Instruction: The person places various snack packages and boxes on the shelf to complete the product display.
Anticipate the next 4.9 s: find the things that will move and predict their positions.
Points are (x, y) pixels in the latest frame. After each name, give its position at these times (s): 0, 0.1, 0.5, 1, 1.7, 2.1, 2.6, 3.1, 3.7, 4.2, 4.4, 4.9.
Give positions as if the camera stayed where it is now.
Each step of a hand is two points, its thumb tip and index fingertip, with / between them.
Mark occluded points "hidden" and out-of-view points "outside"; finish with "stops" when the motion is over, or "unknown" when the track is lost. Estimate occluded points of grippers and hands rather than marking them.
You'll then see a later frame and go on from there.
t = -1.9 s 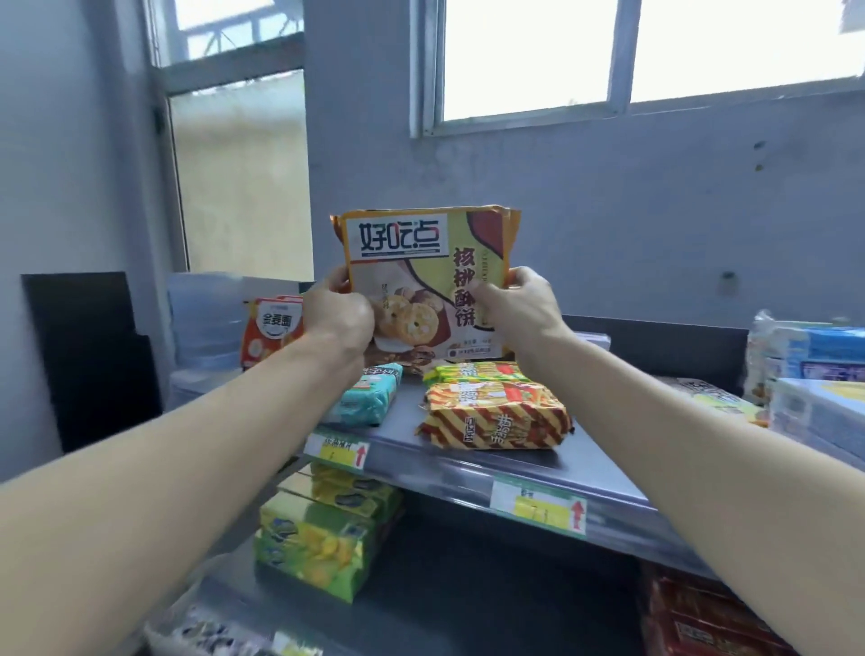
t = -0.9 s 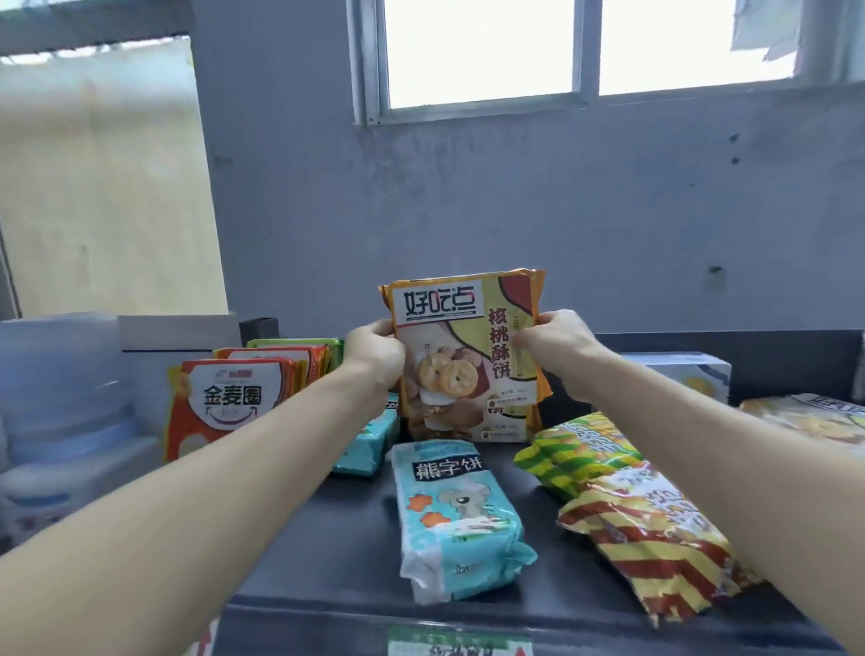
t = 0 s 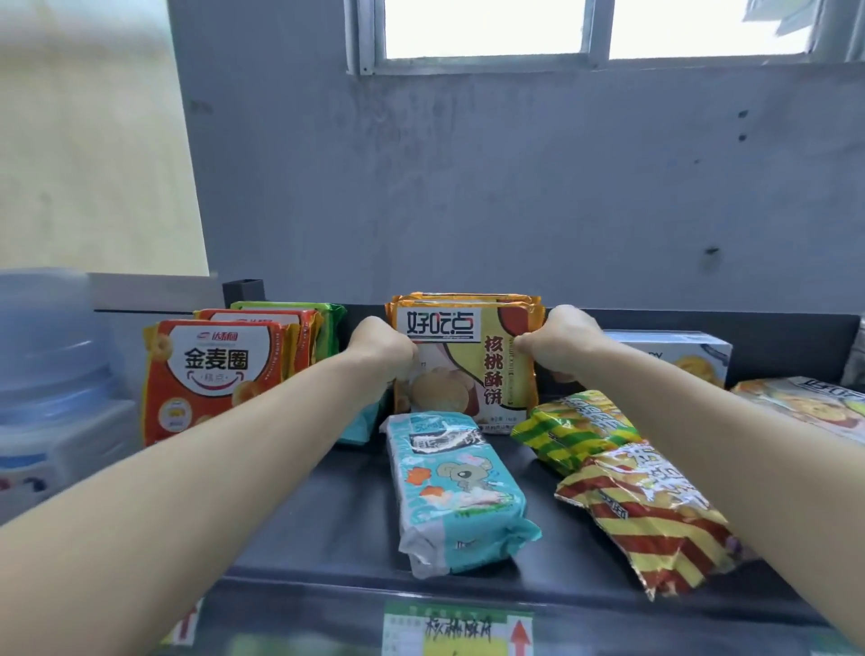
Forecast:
small blue koala biscuit bag: (457, 490) (457, 490) (457, 490) (456, 491) (489, 412) outside outside outside outside outside outside outside
left hand: (413, 347)/(407, 337) (405, 339)/(395, 329) (406, 356)/(408, 341) (421, 444)/(405, 449) (466, 377)/(486, 344) outside outside outside outside outside outside outside
right hand: (518, 334)/(528, 341) (519, 328)/(530, 337) (484, 366)/(487, 362) (469, 427)/(485, 426) (517, 373)/(508, 377) outside outside outside outside outside outside outside

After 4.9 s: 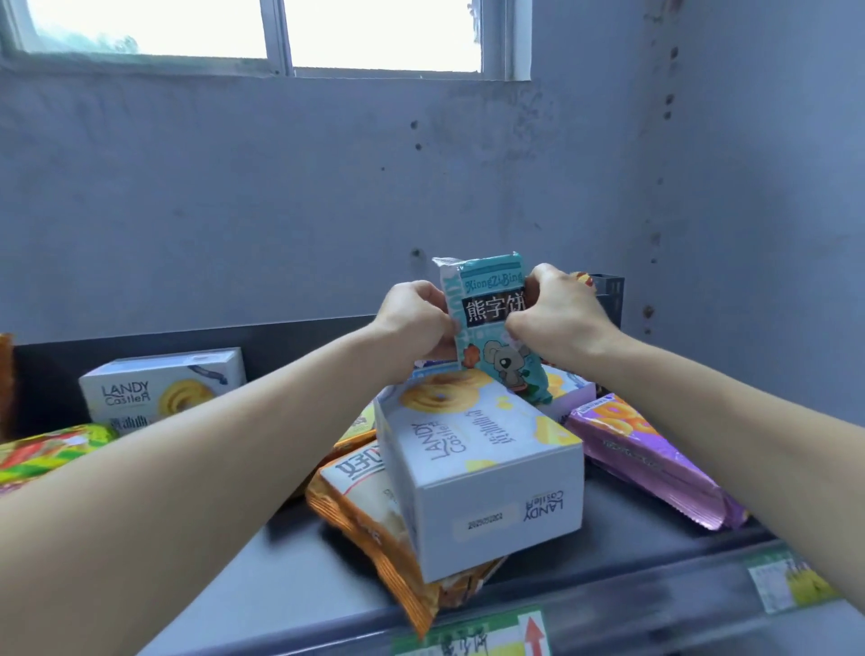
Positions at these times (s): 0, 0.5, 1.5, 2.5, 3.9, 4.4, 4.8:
small blue koala biscuit bag: (493, 326) (459, 340) (450, 340) (453, 351) (434, 388) (438, 392) (417, 396)
left hand: (453, 334)/(456, 315) (418, 343)/(428, 330) (414, 353)/(417, 355) (422, 347)/(425, 345) (399, 394)/(396, 371) (400, 384)/(397, 365) (358, 329)/(352, 320)
right hand: (516, 321)/(516, 299) (476, 348)/(473, 318) (468, 362)/(480, 338) (474, 353)/(469, 330) (452, 378)/(451, 374) (455, 373)/(460, 372) (396, 326)/(400, 330)

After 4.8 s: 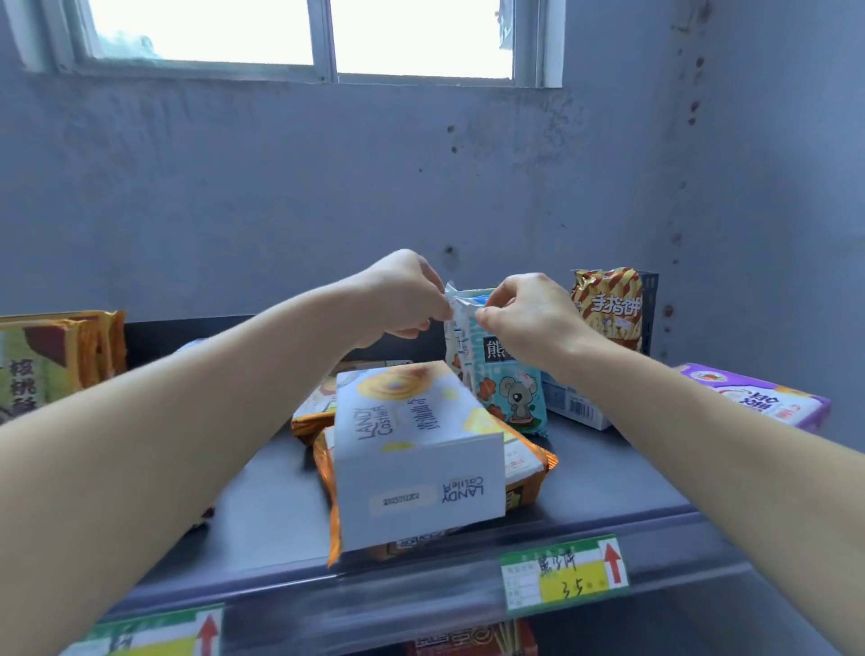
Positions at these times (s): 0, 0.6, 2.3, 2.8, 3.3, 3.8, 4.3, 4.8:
small blue koala biscuit bag: (500, 365) (495, 339) stops
red and yellow striped biscuit bag: (179, 478) (179, 478) outside outside (610, 206) (797, 225) (763, 258) (704, 311)
left hand: (450, 308)/(448, 299) (380, 344)/(381, 342) outside unknown
right hand: (481, 306)/(481, 311) (427, 344)/(432, 362) outside/(104, 390) (18, 330)/(97, 270) (569, 240)/(584, 198) (781, 252)/(805, 191) (734, 281)/(740, 239) (673, 328)/(668, 306)

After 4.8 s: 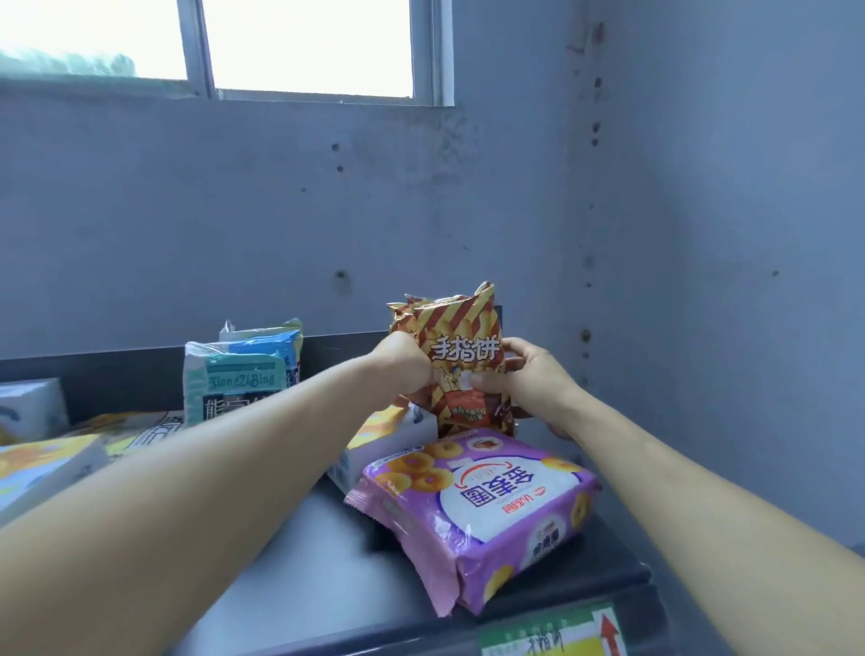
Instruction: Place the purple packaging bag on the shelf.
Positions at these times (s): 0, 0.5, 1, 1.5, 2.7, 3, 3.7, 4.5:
red and yellow striped biscuit bag: (457, 363) (419, 381) (415, 386) (342, 428) (87, 537) stops
purple ring biscuit bag: (480, 507) (480, 507) (480, 507) (480, 507) (461, 485) (427, 421) (295, 402) outside
left hand: (435, 376)/(436, 369) (399, 386)/(406, 383) (404, 379)/(398, 378) (378, 357)/(375, 353) (332, 572)/(337, 573) (350, 550)/(362, 526) (56, 502)/(95, 357) unknown
right hand: (462, 376)/(473, 347) (427, 391)/(438, 369) (449, 340)/(477, 327) (397, 321)/(414, 315) (466, 482)/(495, 479) (453, 434)/(477, 368) (88, 420)/(49, 250) unknown

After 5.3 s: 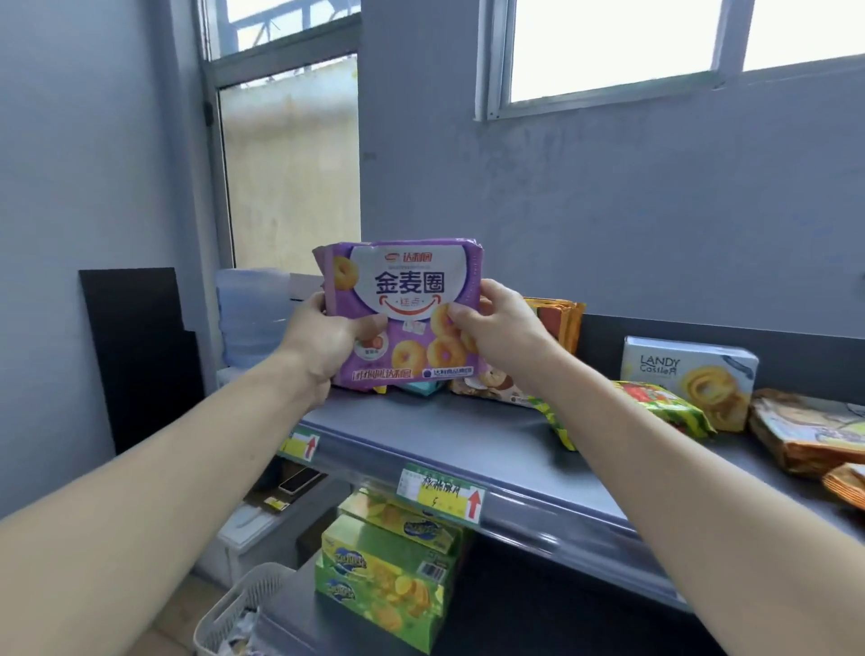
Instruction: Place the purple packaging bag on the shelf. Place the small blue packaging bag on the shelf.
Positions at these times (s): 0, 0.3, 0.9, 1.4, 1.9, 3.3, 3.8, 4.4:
purple ring biscuit bag: (403, 314) (432, 296) (322, 328) (326, 354) (321, 351) stops
small blue koala biscuit bag: (422, 388) (422, 388) (422, 388) (422, 388) (422, 388) (426, 370) (431, 384) (422, 358)
left hand: (391, 313)/(372, 292) (420, 295)/(405, 279) (311, 328)/(300, 317) (313, 352)/(317, 341) (311, 329)/(299, 310) (401, 362)/(410, 350) (414, 353)/(416, 367) (399, 342)/(406, 328)
right hand: (447, 298)/(445, 286) (472, 284)/(472, 273) (349, 321)/(356, 315) (341, 349)/(357, 342) (377, 344)/(385, 348) (441, 362)/(439, 359) (446, 359)/(445, 372) (440, 350)/(428, 351)

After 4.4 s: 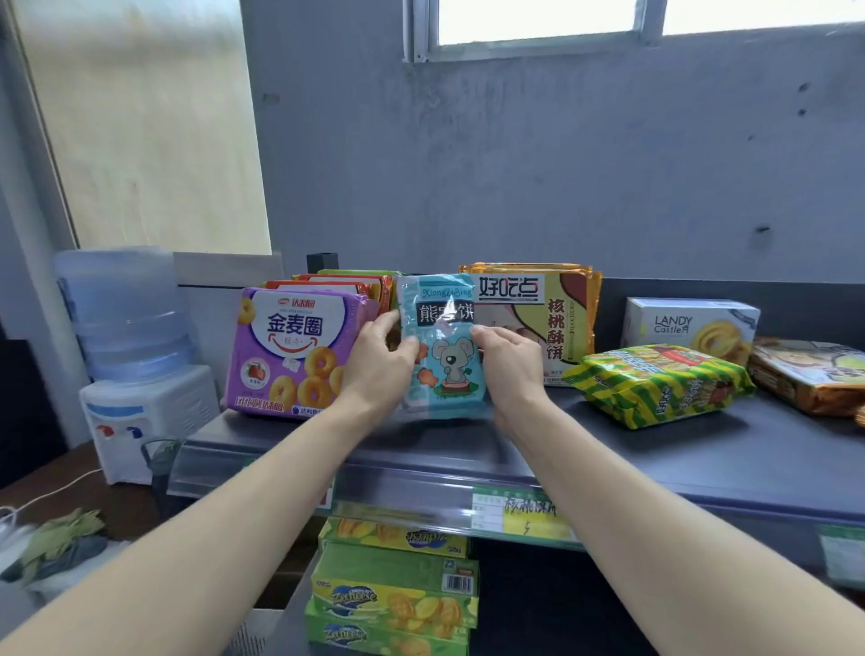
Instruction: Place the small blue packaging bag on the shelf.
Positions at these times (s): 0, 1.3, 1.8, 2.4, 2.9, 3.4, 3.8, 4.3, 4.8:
small blue koala biscuit bag: (442, 346) outside outside outside outside outside outside outside outside
left hand: (415, 330)/(416, 310) outside outside outside outside outside outside outside outside
right hand: (467, 334)/(455, 337) outside outside outside outside outside outside outside outside

